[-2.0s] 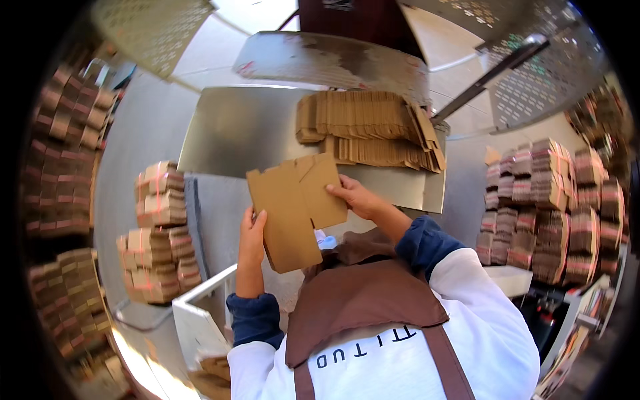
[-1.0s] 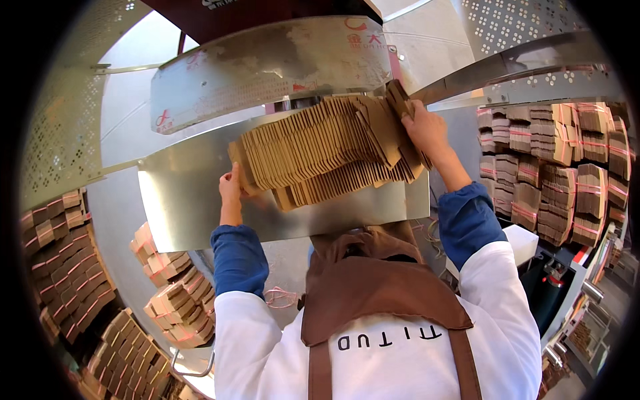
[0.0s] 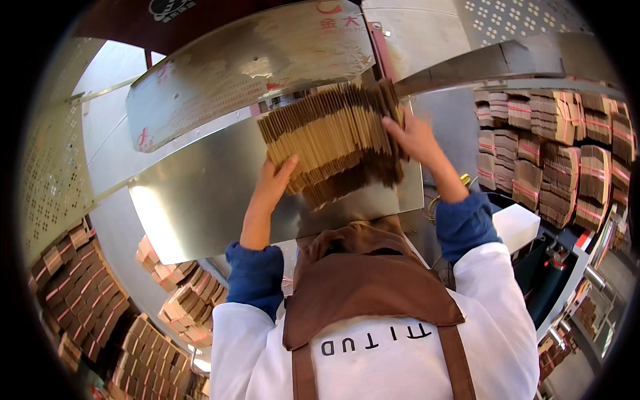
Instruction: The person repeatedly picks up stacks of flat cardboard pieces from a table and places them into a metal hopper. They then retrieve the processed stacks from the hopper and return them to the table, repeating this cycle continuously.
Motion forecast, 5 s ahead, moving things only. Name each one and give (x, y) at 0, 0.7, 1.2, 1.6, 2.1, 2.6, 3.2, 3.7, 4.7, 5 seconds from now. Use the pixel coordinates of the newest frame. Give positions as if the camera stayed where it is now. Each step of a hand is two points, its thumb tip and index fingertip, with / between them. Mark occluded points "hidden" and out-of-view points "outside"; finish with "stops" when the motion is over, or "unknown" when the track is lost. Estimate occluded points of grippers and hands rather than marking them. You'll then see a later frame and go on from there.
large stack of flat cardboard blanks: (333, 143) (324, 157) (330, 159) (326, 158) (305, 163) (304, 161) (351, 167) (352, 143) (328, 154) (349, 158)
left hand: (295, 158)/(286, 144) (288, 172)/(270, 157) (303, 217)/(274, 166) (302, 207)/(269, 160) (286, 213)/(266, 185) (284, 205)/(266, 181) (373, 207)/(355, 169) (355, 203)/(349, 176) (358, 197)/(347, 163) (360, 188)/(354, 156)
right hand: (383, 120)/(393, 106) (357, 149)/(391, 100) (390, 134)/(385, 119) (377, 140)/(384, 121) (350, 154)/(373, 118) (362, 144)/(361, 129) (379, 133)/(378, 138) (203, 96)/(216, 93) (311, 68)/(305, 59) (389, 141)/(380, 149)

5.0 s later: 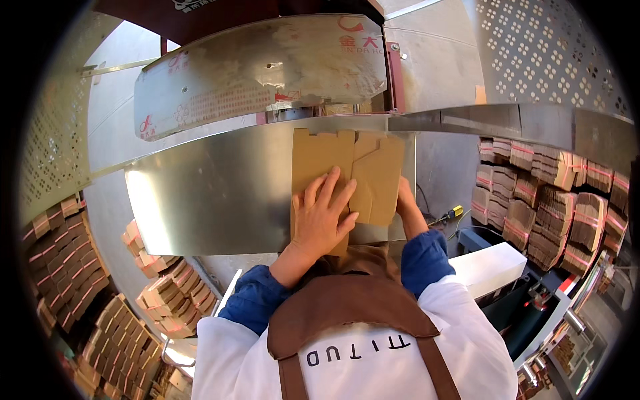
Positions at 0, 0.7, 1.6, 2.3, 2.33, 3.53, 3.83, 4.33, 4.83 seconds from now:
large stack of flat cardboard blanks: (347, 182) (263, 188) (261, 193) (307, 224) (307, 224) (338, 152) (352, 146) (354, 145) (348, 144)
left hand: (353, 216)/(352, 184) (242, 230)/(214, 184) (241, 229)/(233, 204) (267, 216)/(267, 207) (267, 215)/(266, 207) (315, 189)/(286, 151) (323, 178)/(300, 148) (325, 175)/(303, 145) (321, 181)/(298, 144)
right hand: (389, 169)/(379, 176) (310, 178)/(316, 169) (313, 173)/(311, 152) (332, 195)/(342, 181) (332, 195)/(343, 180) (374, 184)/(388, 131) (386, 180)/(399, 147) (398, 183)/(416, 152) (388, 179)/(400, 135)

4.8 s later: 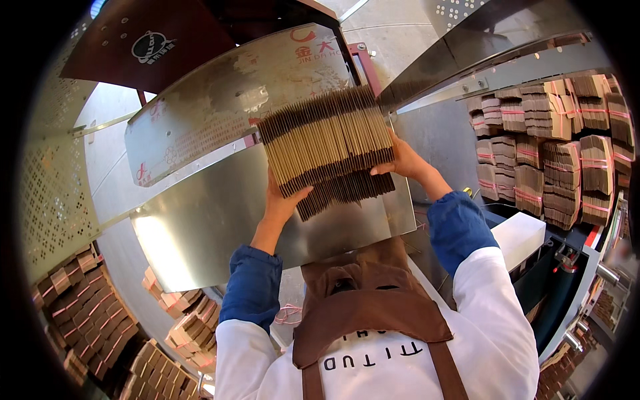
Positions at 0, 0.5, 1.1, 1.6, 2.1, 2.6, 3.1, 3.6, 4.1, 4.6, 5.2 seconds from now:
large stack of flat cardboard blanks: (328, 148) (309, 154) (301, 157) (291, 157) (329, 143) (296, 145) stops
flat cardboard blank: hidden hidden hidden (313, 130) (278, 163) (305, 198) (298, 201) (294, 219) (270, 234) (245, 300) outside
left hand: (310, 190)/(281, 159) (268, 205)/(247, 174) (291, 166)/(285, 153) (326, 143)/(319, 135) (243, 190)/(245, 182) (264, 244)/(271, 243) (268, 229)/(260, 211) (278, 235)/(274, 228) (268, 233)/(262, 220) (278, 309)/(278, 300) outside
right hand: (373, 172)/(376, 126) (364, 146)/(364, 134) (348, 152)/(353, 129) (348, 151)/(351, 130) (352, 148)/(353, 128) (374, 135)/(348, 140) (375, 179)/(355, 170) (369, 228)/(347, 203) (355, 227)/(341, 215) (288, 181)/(278, 172) (251, 340)/(250, 334)

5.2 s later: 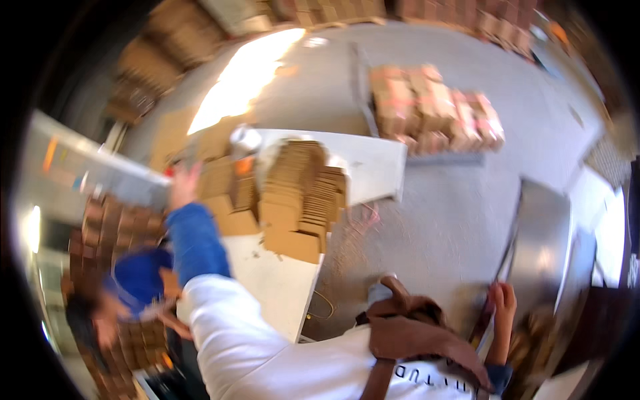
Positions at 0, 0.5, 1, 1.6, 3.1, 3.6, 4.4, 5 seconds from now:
large stack of flat cardboard blanks: (530, 345) (530, 345) (530, 345) (519, 359) (524, 349) hidden hidden hidden
left hand: (179, 161)/(187, 156) (417, 196)/(419, 193) (530, 293)/(528, 285) (543, 327)/(540, 315) (536, 322)/(541, 322) (451, 391)/(456, 397) (430, 381)/(431, 385) (326, 315)/(322, 313)
right hand: (496, 286)/(494, 282) (477, 324)/(481, 319) outside outside (421, 392)/(413, 390) (246, 242)/(246, 237) (235, 195)/(238, 190) (275, 195)/(275, 195)

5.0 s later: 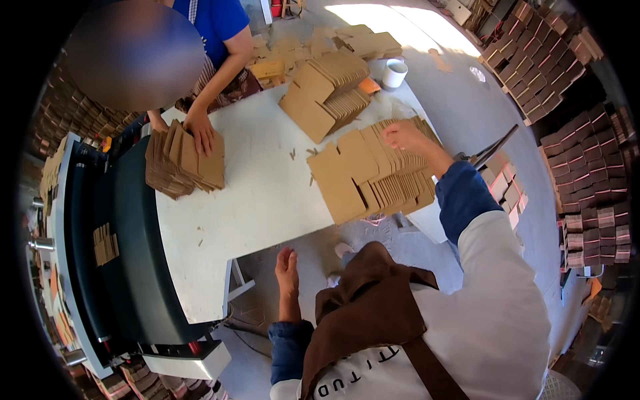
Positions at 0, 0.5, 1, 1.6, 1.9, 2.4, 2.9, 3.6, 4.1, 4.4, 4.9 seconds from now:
flat cardboard blank: hidden hidden (372, 48) (366, 48) (368, 48) (370, 48) (377, 48) (397, 25) hidden hidden hidden
flat cardboard blank: hidden hidden (354, 23) (354, 23) (354, 23) (354, 23) (355, 33) (365, 13) (304, 66) (203, 226) (244, 388)
left hand: (293, 253)/(289, 247) (303, 141)/(292, 137) (301, 149)/(287, 143) (300, 153)/(283, 142) (299, 152)/(284, 140) (333, 38)/(328, 33) (332, 32)/(331, 29) (310, 36)/(312, 34) (246, 126)/(244, 123) (194, 277)/(189, 273) (245, 394)/(238, 390)
right hand: (385, 137)/(382, 136) (335, 83)/(333, 83) (383, 53)/(395, 44) (384, 63)/(367, 38) (377, 65)/(367, 43) (373, 66)/(366, 47) (372, 66)/(364, 46) (381, 28)/(375, 31) (347, 94)/(340, 101) (277, 187)/(271, 195) (211, 265)/(216, 272)

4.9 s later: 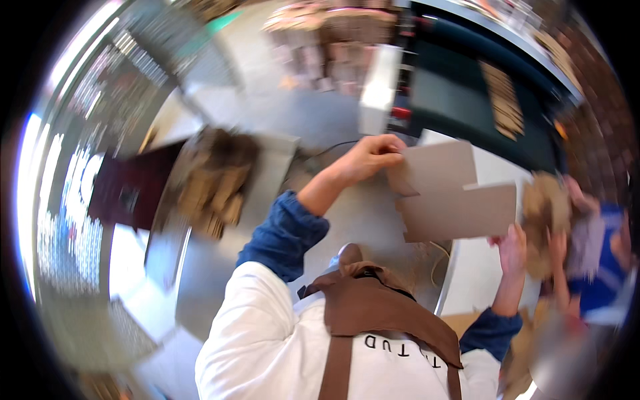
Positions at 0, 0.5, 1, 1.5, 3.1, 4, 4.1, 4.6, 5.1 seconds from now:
large stack of flat cardboard blanks: (218, 180) (218, 180) (218, 180) (217, 171) (216, 154) (214, 154) (214, 155) (217, 164) (225, 166)
flat cardboard blank: (452, 195) (238, 199) (192, 278) (178, 237) (223, 215) hidden hidden hidden hidden
thin stack of cardboard blanks: hidden hidden hidden hidden (234, 216) (210, 197) (210, 191) (211, 215) (211, 234)
left hand: (403, 160)/(406, 154) (224, 230)/(235, 218) (194, 292)/(193, 288) (189, 242)/(188, 237) (221, 233)/(222, 237) (203, 199)/(209, 203) (206, 190)/(207, 197) (209, 221)/(207, 225) (210, 242)/(211, 247)
right hand: (508, 225)/(499, 222) (308, 207)/(291, 199) (228, 236)/(217, 238) (218, 203)/(215, 200) (216, 173)/(207, 177) (218, 168)/(203, 176) (217, 170)/(201, 178) (217, 162)/(202, 171) (216, 157)/(202, 162)

